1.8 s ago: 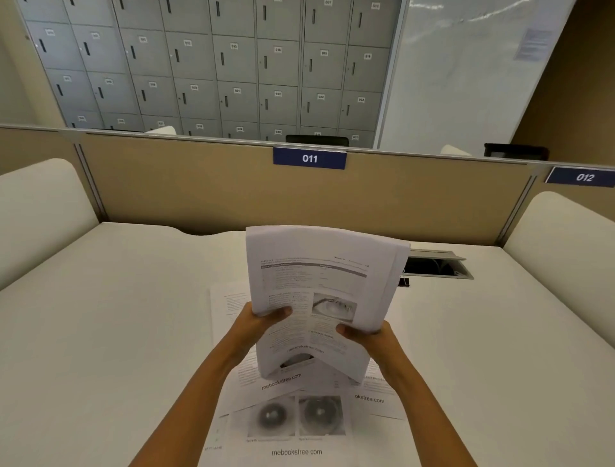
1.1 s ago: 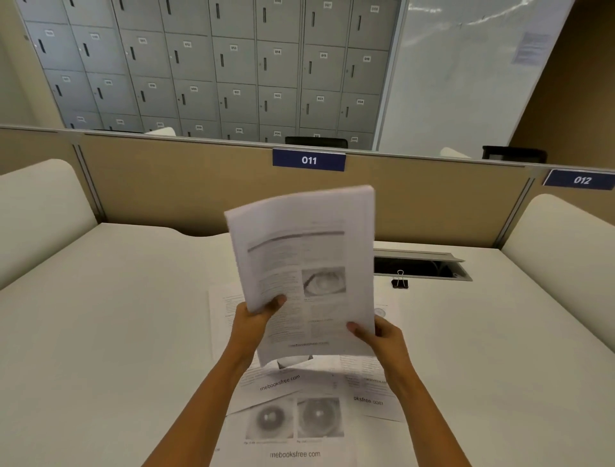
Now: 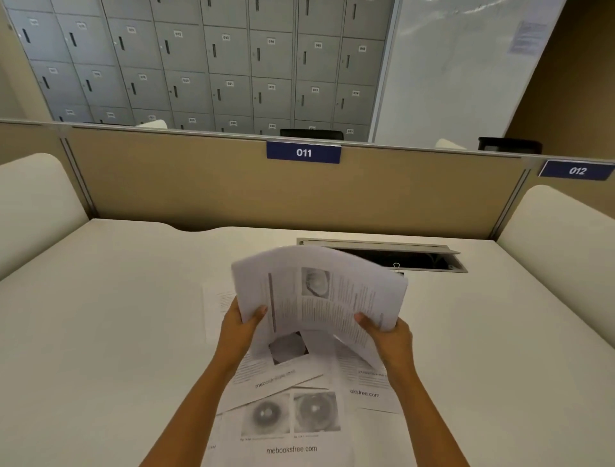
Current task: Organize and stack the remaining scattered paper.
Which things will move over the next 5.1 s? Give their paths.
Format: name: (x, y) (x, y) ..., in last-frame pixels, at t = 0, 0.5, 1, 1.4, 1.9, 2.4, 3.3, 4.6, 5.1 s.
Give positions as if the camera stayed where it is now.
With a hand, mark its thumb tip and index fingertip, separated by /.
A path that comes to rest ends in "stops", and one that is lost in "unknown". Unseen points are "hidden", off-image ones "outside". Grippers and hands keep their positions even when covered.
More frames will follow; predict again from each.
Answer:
thick stack of printed papers: (315, 294) (328, 292) (319, 291) (304, 286) (319, 300) (379, 312) (359, 346) (350, 338) (349, 339)
printed sheet with one round photo: (269, 354) (269, 354) (269, 354) (269, 354) (269, 354) (259, 340) (295, 276) (349, 342) (348, 344)
mostly blank sheets with a printed table: hidden hidden hidden hidden hidden (303, 289) (303, 289) (263, 323) (252, 344)
left hand: (265, 305)/(257, 289) (252, 289)/(249, 283) (297, 299)/(287, 292) (272, 300)/(271, 285) (271, 309)/(267, 297) (236, 357)/(194, 345) (232, 280)/(228, 277) (226, 321)/(219, 314) (232, 359)/(203, 348)
right hand: (357, 312)/(367, 312) (369, 310)/(375, 304) (322, 326)/(329, 326) (354, 324)/(357, 310) (350, 335)/(355, 321) (396, 346)/(407, 337) (380, 357)/(387, 345) (379, 353)/(382, 345) (379, 353)/(381, 344)

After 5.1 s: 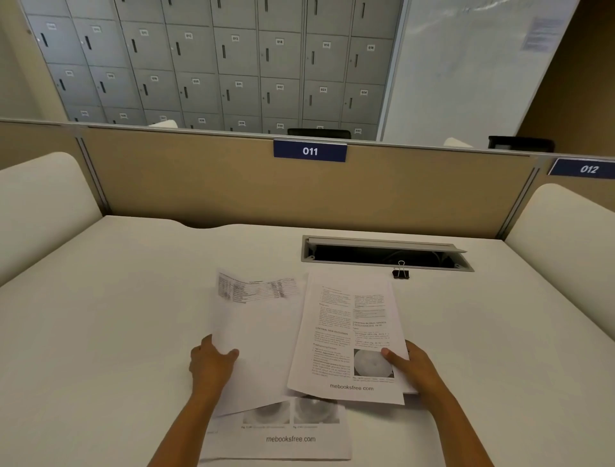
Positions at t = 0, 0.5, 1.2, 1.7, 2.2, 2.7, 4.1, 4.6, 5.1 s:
thick stack of printed papers: (353, 334) (353, 334) (351, 358) (351, 334) (343, 326) (343, 310) (340, 303) (331, 290) (322, 279)
printed sheet with one round photo: (349, 335) (350, 335) (346, 367) hidden hidden hidden hidden hidden hidden
mostly blank sheets with a printed table: (258, 337) (218, 308) (323, 262) (347, 337) (340, 324) (343, 311) hidden hidden hidden
left hand: (238, 350)/(210, 340) (176, 316)/(164, 304) (277, 271)/(276, 261) (313, 331)/(289, 310) (298, 325)/(287, 328) (307, 302)/(297, 285) (312, 300)/(309, 278) unknown
right hand: (382, 349)/(384, 340) (382, 350)/(386, 341) (380, 350)/(381, 343) (400, 330)/(398, 335) (380, 344)/(379, 340) (373, 313)/(381, 298) (360, 335)/(365, 309) unknown

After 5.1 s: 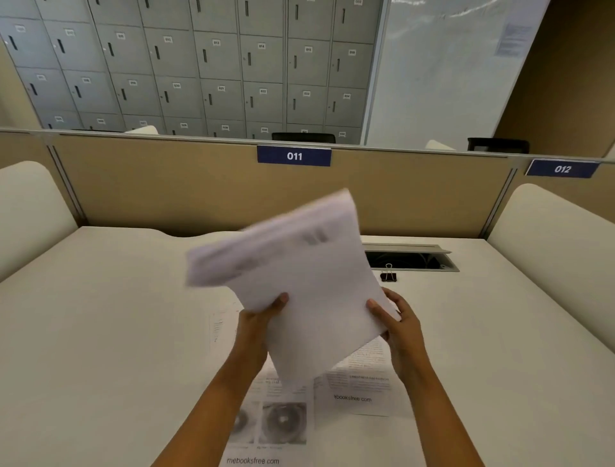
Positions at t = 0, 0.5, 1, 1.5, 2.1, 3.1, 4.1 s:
thick stack of printed papers: (309, 287) (303, 302) (316, 353) (319, 353) (327, 281) (331, 305) (315, 283)
left hand: (287, 298)/(283, 292) (276, 312)/(266, 311) (241, 350)/(244, 336) (243, 333)/(247, 339) (271, 293)/(262, 282) (266, 297)/(265, 300) (264, 293)/(262, 287)
right hand: (365, 301)/(376, 288) (331, 329)/(340, 316) (351, 350)/(372, 345) (372, 351)/(385, 334) (380, 295)/(389, 288) (371, 325)/(377, 315) (391, 276)/(370, 282)

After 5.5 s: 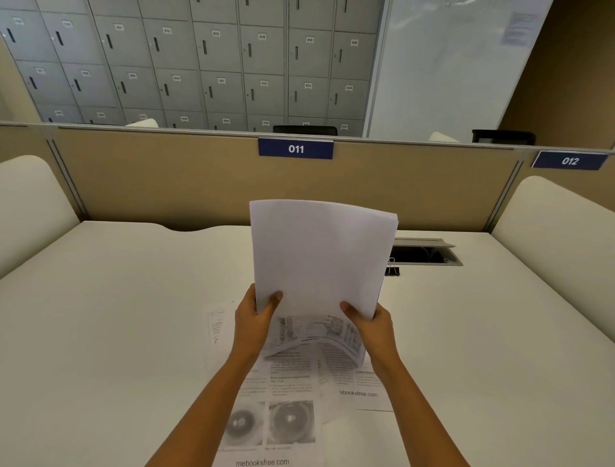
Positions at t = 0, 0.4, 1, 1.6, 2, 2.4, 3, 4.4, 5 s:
thick stack of printed papers: (319, 277) (318, 277) (315, 285) (301, 288) (290, 268) (304, 270) (294, 344) (366, 316) (363, 324)
printed sheets with two eye photos: (271, 390) (271, 390) (271, 390) (271, 390) (271, 390) (271, 390) (271, 390) (265, 393) (267, 363)
left hand: (283, 293)/(274, 281) (285, 298)/(275, 286) (279, 295)/(280, 291) (270, 283)/(270, 287) (260, 280)/(255, 286) (234, 278)/(220, 273) (290, 281)/(287, 285) (256, 371)/(210, 345) (248, 353)/(203, 335)
right hand: (341, 302)/(348, 297) (337, 311)/(344, 305) (342, 310)/(346, 297) (368, 282)/(362, 274) (347, 292)/(333, 283) (347, 305)/(353, 291) (356, 313)/(350, 302) (390, 335)/(398, 326) (390, 343)/(398, 333)

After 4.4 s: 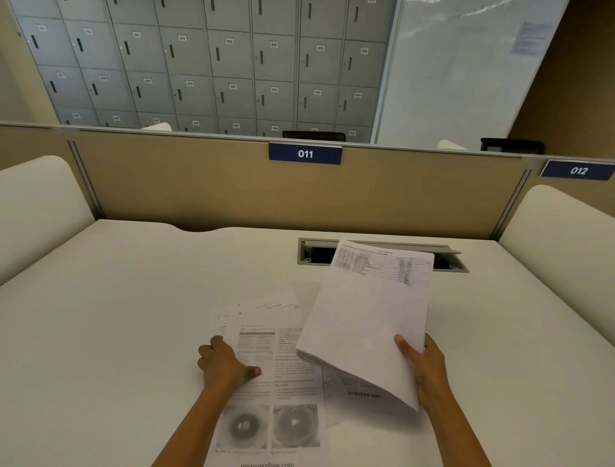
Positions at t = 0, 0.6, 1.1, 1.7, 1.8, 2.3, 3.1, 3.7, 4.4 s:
thick stack of printed papers: (371, 318) (368, 326) (375, 324) (368, 338) (314, 410) (302, 341) (289, 351) stops
printed sheets with two eye photos: (271, 387) (273, 359) (269, 358) (278, 288) (299, 311) (300, 331) (285, 343) (286, 343) hidden
printed sheet with two circle diagrams: (354, 390) (354, 390) (354, 390) (354, 390) (354, 390) (354, 390) (370, 341) (411, 289) (290, 343)
left hand: (262, 368)/(218, 342) (254, 351)/(211, 332) (237, 352)/(224, 346) (236, 269)/(238, 265) (265, 286)/(262, 284) (267, 332)/(269, 334) (254, 340)/(255, 336) (257, 341)/(254, 332) (235, 313)/(255, 324)
right hand: (394, 338)/(403, 329) (394, 346)/(402, 336) (399, 346)/(405, 337) (359, 346)/(365, 332) (348, 345)/(350, 328) (336, 344)/(337, 331) (371, 363)/(402, 353) (461, 296)/(455, 277) (333, 347)/(342, 329)

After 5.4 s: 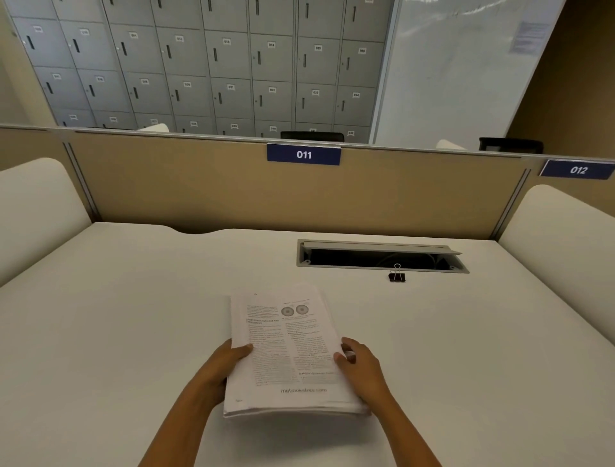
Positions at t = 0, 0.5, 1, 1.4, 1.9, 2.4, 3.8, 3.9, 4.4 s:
thick stack of printed papers: (291, 351) (294, 359) (300, 290) (307, 308) (312, 316) (307, 321) (312, 327) stops
left hand: (257, 348)/(260, 339) (257, 347)/(251, 345) (273, 310)/(256, 285) (276, 326)/(274, 303) (281, 313)/(282, 290) (280, 319)/(280, 291) (277, 306)/(280, 285) (273, 292)/(276, 279) (269, 281)/(274, 271)
right hand: (336, 352)/(341, 337) (329, 360)/(334, 349) (332, 323)/(341, 307) (334, 337)/(341, 319) (347, 305)/(366, 279) (326, 233)/(323, 219) (354, 263)/(358, 251) (354, 264)/(359, 252) (364, 259)/(380, 213)

